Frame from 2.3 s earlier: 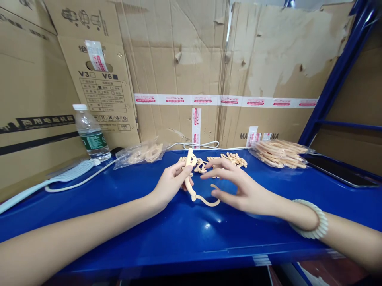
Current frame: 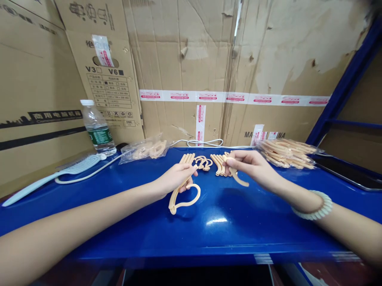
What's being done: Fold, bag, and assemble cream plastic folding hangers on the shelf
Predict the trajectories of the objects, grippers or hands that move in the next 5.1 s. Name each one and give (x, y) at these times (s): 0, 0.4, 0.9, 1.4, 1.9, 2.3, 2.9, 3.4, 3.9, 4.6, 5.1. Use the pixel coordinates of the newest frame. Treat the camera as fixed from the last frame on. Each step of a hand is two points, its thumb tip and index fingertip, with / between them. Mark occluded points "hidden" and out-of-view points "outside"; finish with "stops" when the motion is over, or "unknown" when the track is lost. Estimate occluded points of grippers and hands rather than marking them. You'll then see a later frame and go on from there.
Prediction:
cream plastic hanger arm: (175, 191) (183, 186) (189, 186) (194, 185) (202, 186) (206, 192) (197, 188) (181, 165) (177, 168) (178, 170) hidden
cream plastic hanger hook: (195, 198) (201, 193) (213, 186) (210, 173) hidden hidden hidden (223, 172) (211, 158) (202, 160) (202, 161)
small cream plastic hanger clip: (234, 171) (250, 144) (241, 154) hidden hidden hidden hidden hidden hidden hidden hidden
left hand: (198, 166)/(198, 176) (194, 163)/(196, 170) (190, 161)/(196, 168) (192, 160)/(198, 165) (196, 161)/(194, 149) (217, 197)/(213, 196) (214, 199)/(205, 202) (188, 164)/(192, 161) (175, 171)/(183, 173) (185, 179)/(191, 169) (193, 175)/(196, 164)
right hand: (225, 161)/(227, 171) (248, 144)/(244, 146) (249, 154)/(237, 155) (215, 210)/(205, 195) (220, 190)/(216, 193) (223, 189)/(218, 193) (222, 191)/(217, 196) (222, 172)/(219, 175) (213, 157)/(206, 154) (210, 163)/(206, 164) (207, 161)/(206, 160)

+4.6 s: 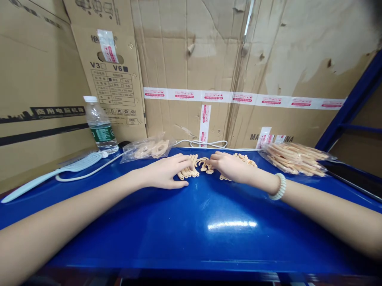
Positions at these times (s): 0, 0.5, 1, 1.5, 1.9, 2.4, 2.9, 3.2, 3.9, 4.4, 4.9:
left hand: (187, 183)/(194, 172) (195, 179)/(199, 166) (193, 172)/(196, 167) (192, 170)/(198, 167) (196, 171)/(201, 168) (194, 174)/(198, 171) (194, 174)/(198, 168) (194, 174)/(199, 169) (194, 174)/(199, 168) (194, 176)/(201, 166) (194, 175)/(199, 170)
right hand: (213, 166)/(210, 167) (211, 165)/(209, 163) (215, 161)/(211, 157) (223, 159)/(222, 161) (229, 160)/(228, 160) (223, 159)/(220, 160) (250, 157)/(242, 150) (247, 166)/(236, 156) (248, 166)/(241, 165) (235, 164)/(226, 152) (209, 173)/(202, 166)

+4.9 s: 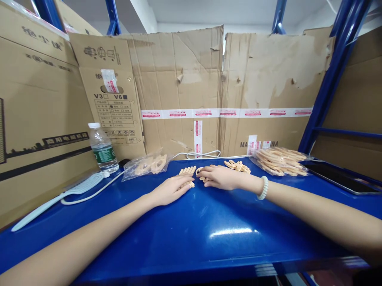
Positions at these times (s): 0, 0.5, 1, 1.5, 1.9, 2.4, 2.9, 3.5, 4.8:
cream plastic hanger hook: (203, 173) (203, 173) (203, 173) (203, 173) (203, 173) (203, 173) (203, 173) (205, 169) (212, 165)
left hand: (192, 187)/(197, 181) (193, 187)/(195, 181) (195, 179)/(196, 173) (195, 178)/(196, 173) (198, 182)/(199, 173) (181, 180)/(184, 173) (181, 181)/(186, 175) (180, 180)/(186, 177) (179, 180)/(184, 181)
right hand: (205, 183)/(199, 177) (213, 183)/(212, 169) (215, 178)/(213, 165) (201, 180)/(195, 172) (213, 172)/(206, 165) (225, 174)/(220, 175) (226, 175)/(221, 176) (209, 167)/(214, 171) (209, 177)/(213, 181)

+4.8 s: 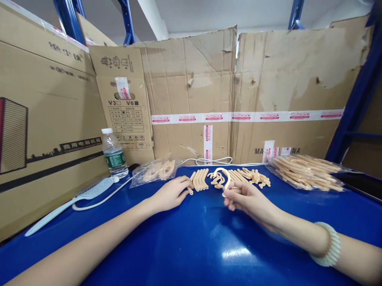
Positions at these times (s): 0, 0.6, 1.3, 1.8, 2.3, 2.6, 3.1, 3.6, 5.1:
cream plastic hanger arm: (190, 183) (189, 181) (191, 179) (199, 202) (200, 208) (201, 211) (203, 215) (201, 202) (196, 192)
cream plastic hanger hook: (226, 175) (230, 176) (231, 180) (231, 191) (231, 194) (232, 197) (236, 198) (234, 197) (218, 184)
cream plastic hanger arm: hidden hidden (232, 180) (232, 180) (232, 180) (232, 180) (232, 180) (232, 180) (239, 177)
left hand: (188, 190)/(194, 191) (189, 185)/(192, 189) (201, 190)/(191, 176) (216, 212)/(205, 211) (218, 213)/(207, 219) (220, 216)/(208, 223) (222, 221)/(212, 228) (217, 214)/(208, 195) (222, 206)/(215, 200)
right hand: (224, 192)/(227, 194) (225, 194)/(227, 196) (224, 195)/(225, 198) (226, 206)/(227, 207) (226, 209)/(227, 208) (228, 215)/(228, 211) (224, 218)/(229, 212) (223, 213)/(226, 214) (249, 172)/(245, 171)

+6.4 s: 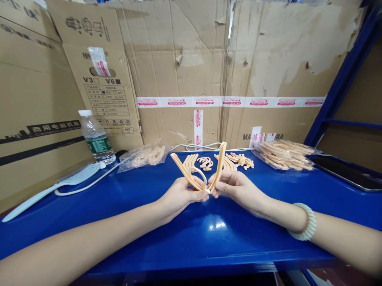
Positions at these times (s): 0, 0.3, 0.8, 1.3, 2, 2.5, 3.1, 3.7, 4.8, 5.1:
cream plastic hanger arm: (187, 176) (187, 176) (187, 175) (186, 171) (193, 187) (193, 193) (194, 180) stops
cream plastic hanger hook: (202, 175) (201, 178) (203, 173) (198, 166) (216, 168) (212, 177) (211, 168) stops
cream plastic hanger arm: (220, 168) (218, 174) (218, 169) (223, 171) (227, 184) (226, 191) (223, 179) (224, 180) stops
left hand: (213, 197)/(208, 192) (212, 198)/(208, 191) (214, 195)/(208, 188) (207, 184)/(201, 184) (182, 187)/(180, 185) (180, 192)/(178, 191) (182, 179)/(180, 181) (181, 182)/(178, 182) stops
right hand: (214, 185)/(210, 183) (212, 191)/(210, 189) (208, 190)/(210, 186) (220, 180)/(219, 173) (241, 182)/(235, 183) (243, 190)/(238, 192) (235, 178)/(233, 181) (241, 180)/(239, 181) (244, 178)/(247, 178) (245, 177)/(248, 178)

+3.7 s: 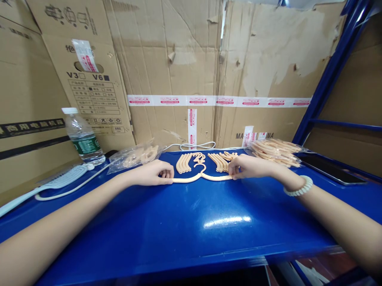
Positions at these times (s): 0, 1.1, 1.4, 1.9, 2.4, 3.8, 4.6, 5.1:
cream plastic hanger hook: hidden hidden hidden hidden (198, 155) (198, 155) (196, 155) (201, 146)
left hand: (173, 182)/(171, 183) (173, 180)/(168, 181) (173, 180)/(168, 181) (173, 180)/(169, 180) (173, 180)/(169, 180) (173, 168)/(180, 166) (174, 170)/(179, 172) (173, 169)/(175, 173)
right hand: (234, 178)/(231, 180) (237, 176)/(239, 176) (237, 176)/(240, 176) (237, 175)/(240, 175) (237, 174)/(239, 175) (227, 163)/(229, 166) (197, 158)/(194, 160) (199, 142)/(200, 144)

